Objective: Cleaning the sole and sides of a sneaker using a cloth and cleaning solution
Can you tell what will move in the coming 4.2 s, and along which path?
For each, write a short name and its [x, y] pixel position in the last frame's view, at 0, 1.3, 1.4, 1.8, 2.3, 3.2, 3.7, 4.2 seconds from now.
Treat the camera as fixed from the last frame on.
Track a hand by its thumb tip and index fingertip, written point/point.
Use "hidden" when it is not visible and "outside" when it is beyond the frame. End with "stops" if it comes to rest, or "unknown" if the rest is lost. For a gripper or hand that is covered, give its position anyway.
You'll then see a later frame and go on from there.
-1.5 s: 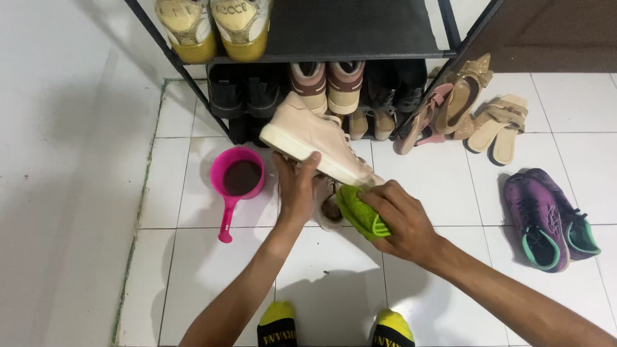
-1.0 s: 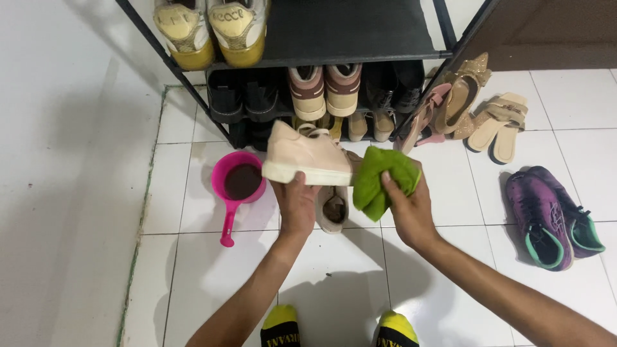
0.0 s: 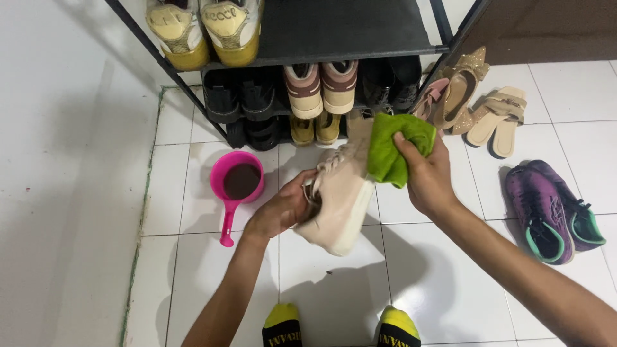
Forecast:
pale pink sneaker: [345, 188] [326, 180] [317, 174] [327, 180] [331, 186] [319, 176] [319, 168] [322, 159]
green cloth: [397, 147] [358, 188] [353, 220] [358, 167] [365, 161] [346, 231] [342, 232] [344, 211]
left hand: [299, 206]/[319, 178] [328, 170]/[306, 141] [318, 163]/[295, 134] [331, 173]/[308, 135] [336, 177]/[315, 139] [322, 161]/[301, 131] [319, 156]/[302, 129] [322, 150]/[302, 122]
right hand: [400, 131]/[402, 123] [352, 187]/[360, 170] [349, 226]/[350, 206] [352, 167]/[357, 148] [357, 157]/[366, 139] [347, 238]/[338, 216] [352, 244]/[333, 213] [347, 222]/[338, 200]

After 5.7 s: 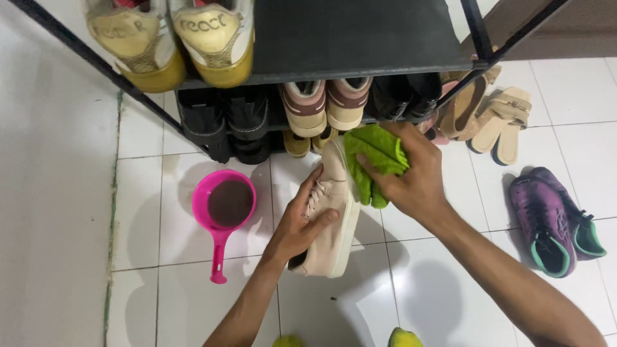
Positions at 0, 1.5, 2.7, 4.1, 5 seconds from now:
pale pink sneaker: [333, 210] [357, 239] [353, 238] [338, 221] [340, 231]
green cloth: [374, 161] [417, 223] [410, 201] [376, 222] [387, 188]
left hand: [335, 213]/[317, 165] [359, 240]/[343, 186] [358, 240]/[341, 186] [346, 223]/[311, 170] [352, 231]/[326, 181]
right hand: [361, 153]/[375, 127] [400, 216]/[413, 194] [395, 197]/[410, 174] [372, 224]/[374, 203] [377, 187]/[386, 163]

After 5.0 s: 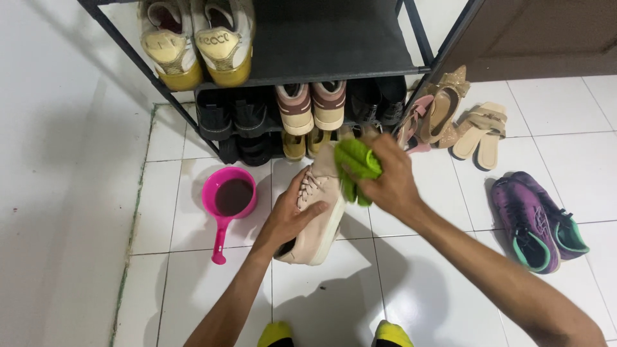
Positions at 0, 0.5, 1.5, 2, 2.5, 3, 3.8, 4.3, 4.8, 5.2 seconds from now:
pale pink sneaker: [318, 205] [314, 198] [316, 198] [314, 198] [314, 194] [310, 194] [312, 194] [329, 211] [322, 207] [318, 200]
green cloth: [357, 166] [347, 187] [346, 197] [345, 210] [348, 220] [348, 233] [340, 236] [352, 143] [353, 170] [344, 163]
left hand: [327, 204]/[308, 164] [318, 190]/[297, 159] [316, 185]/[300, 157] [312, 186]/[301, 162] [311, 181]/[302, 159] [308, 178]/[296, 158] [311, 177]/[294, 158] [331, 206]/[318, 169] [330, 198]/[313, 165] [323, 187]/[307, 160]
right hand: [348, 166]/[355, 144] [340, 192]/[344, 170] [343, 205]/[342, 183] [342, 212]/[343, 194] [345, 222]/[346, 203] [342, 236]/[345, 217] [350, 238]/[330, 227] [365, 148]/[346, 129] [366, 177]/[345, 162] [356, 171]/[339, 153]

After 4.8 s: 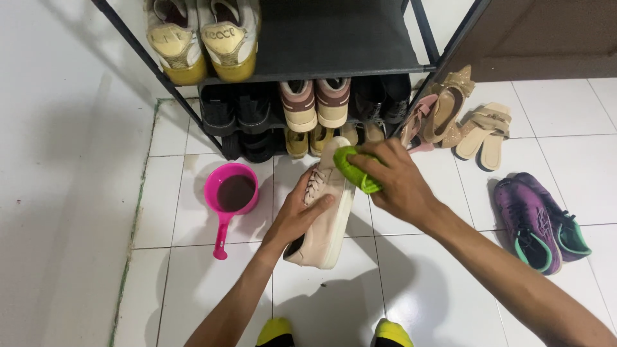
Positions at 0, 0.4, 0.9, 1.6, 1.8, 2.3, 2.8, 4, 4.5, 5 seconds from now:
pale pink sneaker: [326, 205] [322, 198] [302, 180] [330, 206] [329, 205] [311, 185] [321, 191] [332, 201] [303, 184] [315, 197]
green cloth: [358, 169] [349, 161] [335, 240] [348, 142] [349, 143] [338, 222] [345, 202] [345, 132] [337, 227] [340, 188]
left hand: [334, 196]/[318, 163] [328, 185]/[311, 158] [295, 164]/[285, 152] [335, 201]/[320, 165] [338, 198]/[320, 161] [311, 169]/[293, 153] [321, 173]/[306, 155] [337, 193]/[318, 164] [303, 163]/[286, 151] [320, 178]/[302, 158]
right hand: [370, 176]/[350, 161] [361, 169]/[343, 151] [357, 248]/[325, 240] [354, 150]/[339, 133] [356, 153]/[340, 132] [349, 235]/[328, 222] [347, 213]/[337, 199] [354, 137]/[338, 122] [346, 238]/[327, 227] [342, 195]/[330, 181]

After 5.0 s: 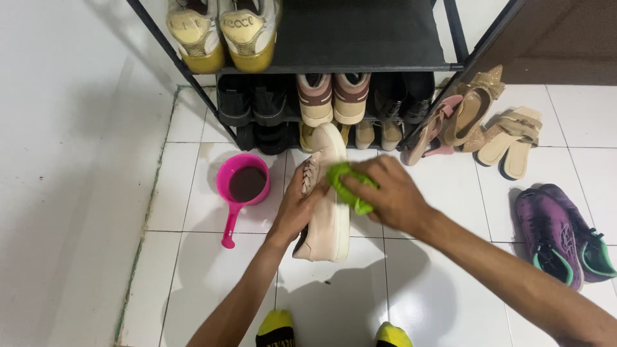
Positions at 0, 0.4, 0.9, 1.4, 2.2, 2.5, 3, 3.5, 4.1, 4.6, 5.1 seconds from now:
pale pink sneaker: [325, 195] [333, 202] [313, 182] [323, 192] [304, 179] [319, 184] [340, 204] [331, 199] [328, 197] [330, 198] [310, 183]
green cloth: [351, 187] [358, 147] [344, 240] [348, 189] [342, 233] [348, 200] [370, 140] [361, 163] [356, 148] [359, 164] [354, 232]
left hand: [331, 176]/[315, 154] [338, 190]/[322, 162] [311, 161]/[297, 149] [322, 170]/[309, 157] [294, 154]/[289, 155] [319, 167]/[304, 151] [346, 206]/[330, 166] [339, 195]/[322, 159] [333, 190]/[315, 157] [332, 182]/[318, 160] [297, 158]/[276, 151]
right hand: [353, 195]/[342, 179] [366, 158]/[351, 136] [354, 250]/[333, 238] [355, 195]/[340, 180] [353, 235]/[331, 223] [359, 207]/[343, 186] [373, 142]/[368, 117] [370, 171]/[355, 154] [371, 160]/[348, 135] [366, 170]/[352, 154] [361, 241]/[344, 228]

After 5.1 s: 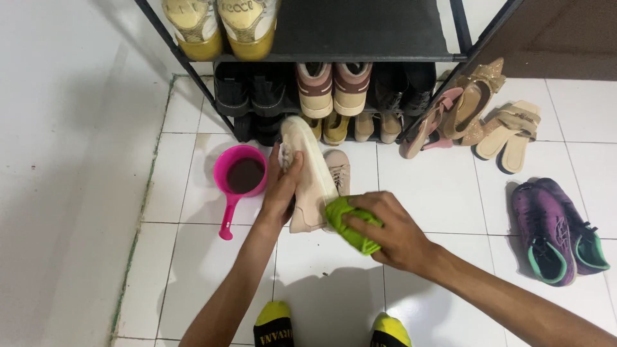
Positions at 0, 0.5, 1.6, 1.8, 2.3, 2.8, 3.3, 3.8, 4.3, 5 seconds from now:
pale pink sneaker: [308, 175] [324, 179] [324, 181] [319, 178] [317, 178] [321, 180] [323, 177] [314, 177] [318, 177] [329, 196]
green cloth: [353, 225] [379, 179] [369, 183] [365, 195] [359, 182] [360, 181] [366, 196] [353, 178] [356, 175] [364, 196]
left hand: [296, 150]/[274, 143] [285, 158]/[327, 139] [346, 208]/[328, 165] [340, 199]/[324, 161] [337, 198]/[320, 163] [341, 199]/[326, 164] [336, 195]/[324, 161] [335, 193]/[312, 158] [343, 195]/[316, 159] [327, 174]/[320, 165]
right hand: [360, 233]/[343, 220] [379, 183]/[389, 157] [369, 190]/[365, 170] [368, 199]/[355, 184] [367, 188]/[347, 172] [372, 189]/[351, 173] [369, 200]/[352, 187] [366, 184]/[343, 168] [365, 180]/[345, 166] [361, 200]/[348, 193]

